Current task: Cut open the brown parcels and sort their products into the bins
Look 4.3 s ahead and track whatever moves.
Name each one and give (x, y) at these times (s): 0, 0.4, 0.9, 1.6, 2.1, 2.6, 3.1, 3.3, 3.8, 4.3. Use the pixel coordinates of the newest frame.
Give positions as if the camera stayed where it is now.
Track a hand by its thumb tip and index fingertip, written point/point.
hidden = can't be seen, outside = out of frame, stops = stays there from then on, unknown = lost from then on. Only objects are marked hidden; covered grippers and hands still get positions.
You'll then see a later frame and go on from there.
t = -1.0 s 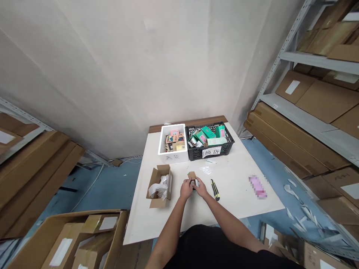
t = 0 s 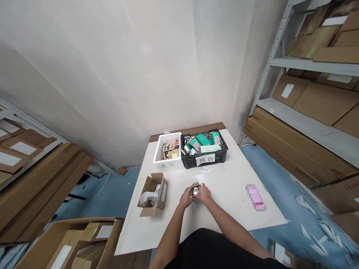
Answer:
pink tumbler: (196, 192) (196, 190) (197, 173) (192, 173) (190, 173) (189, 171) (189, 174) (190, 175) (192, 179) (194, 188)
left hand: (194, 201)/(195, 185) (195, 199)/(194, 186) (198, 188)/(189, 171) (196, 170)/(183, 155) (190, 167)/(175, 155) (189, 166)/(174, 156) (187, 166)/(172, 155) (189, 167)/(175, 155) (190, 175)/(188, 166) (195, 186)/(195, 178)
right hand: (195, 196)/(197, 191) (194, 192)/(196, 186) (195, 166)/(199, 156) (191, 182)/(197, 159) (190, 185)/(196, 162) (189, 187)/(197, 162) (189, 187)/(197, 163) (191, 187)/(197, 165) (200, 191)/(200, 188) (199, 187)/(202, 193)

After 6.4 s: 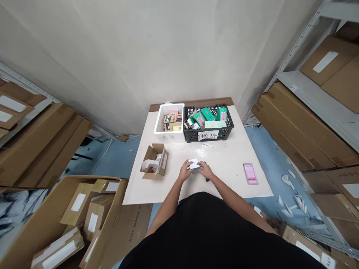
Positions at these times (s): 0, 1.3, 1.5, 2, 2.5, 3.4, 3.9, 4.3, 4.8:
green product box: (194, 165) (212, 116) stops
open cardboard box with white wrapping: (154, 161) (154, 161) (154, 161) (154, 161) (153, 164) (162, 163) (255, 203) outside outside
left hand: (194, 170)/(192, 163) (205, 118)/(203, 108) (200, 123)/(200, 113) (181, 148)/(182, 141) (149, 173)/(148, 168) (154, 178)/(154, 166) (229, 214)/(239, 201) outside outside

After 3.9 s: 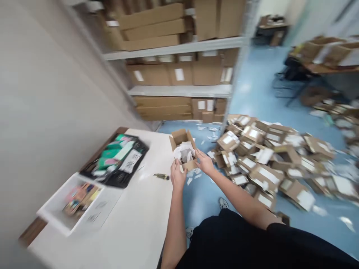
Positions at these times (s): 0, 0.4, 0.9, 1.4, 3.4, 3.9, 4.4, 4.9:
open cardboard box with white wrapping: (183, 150) (261, 122) (251, 132) hidden hidden hidden hidden hidden
left hand: (185, 169)/(178, 159) (249, 140)/(249, 125) (249, 143)/(250, 135) (203, 159)/(199, 150) outside outside outside outside
right hand: (197, 163)/(194, 151) (266, 138)/(274, 125) (260, 142)/(262, 133) (208, 151)/(204, 142) outside outside outside outside

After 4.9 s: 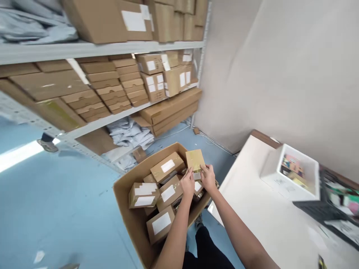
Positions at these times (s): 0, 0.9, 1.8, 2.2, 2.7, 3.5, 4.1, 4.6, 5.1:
small taped brown parcel: (196, 162) (285, 231) (289, 215) (286, 214) (288, 220) (287, 220) (291, 223) stops
yellow and black utility knife: (321, 262) (321, 262) (321, 262) (321, 262) (318, 261) (312, 260) (303, 217) (300, 216) (302, 224)
left hand: (191, 173)/(192, 166) (279, 231)/(276, 232) (279, 224)/(279, 211) (277, 217)/(285, 203) (282, 229)/(283, 208) (280, 229)/(283, 208) (286, 234)/(285, 211) stops
right hand: (203, 171)/(199, 166) (296, 242)/(291, 243) (301, 245)/(301, 231) (315, 246)/(317, 229) (327, 250)/(328, 236) (310, 258)/(311, 254) (300, 220)/(298, 210) (298, 219)/(296, 211) (298, 232)/(295, 221)

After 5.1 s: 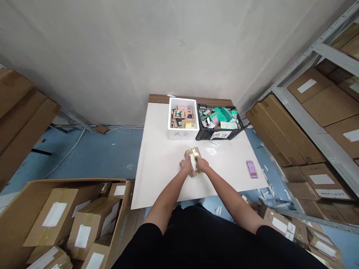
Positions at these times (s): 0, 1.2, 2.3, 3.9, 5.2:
yellow and black utility knife: (196, 159) (218, 176) (213, 179) (207, 162) (201, 162)
left hand: (193, 173)/(191, 156) (200, 172)/(199, 160) (198, 170)/(201, 161) (190, 164)/(189, 154) (191, 152)/(193, 139)
right hand: (197, 166)/(195, 158) (217, 171)/(217, 173) (211, 175)/(210, 177) (200, 165)/(207, 162) (196, 163)/(201, 160)

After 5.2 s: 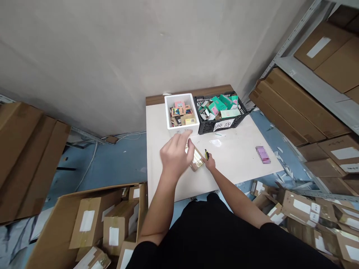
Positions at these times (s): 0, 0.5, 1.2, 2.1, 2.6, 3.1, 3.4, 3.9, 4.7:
yellow and black utility knife: (207, 155) (214, 165) (212, 163) (212, 160) (209, 165) (208, 163) (204, 165) (198, 151) (208, 170)
left hand: (189, 151)/(188, 137) (194, 168)/(197, 152) (199, 164)/(193, 154) (197, 165)/(194, 158) (185, 161)/(183, 160) unknown
right hand: (202, 157)/(207, 153) (213, 161)/(214, 160) (208, 158)/(210, 162) (207, 155)/(210, 157) (208, 158)/(208, 162) (207, 156)/(204, 158) (202, 160)/(201, 162) (197, 156)/(196, 148) (209, 175)/(204, 165)

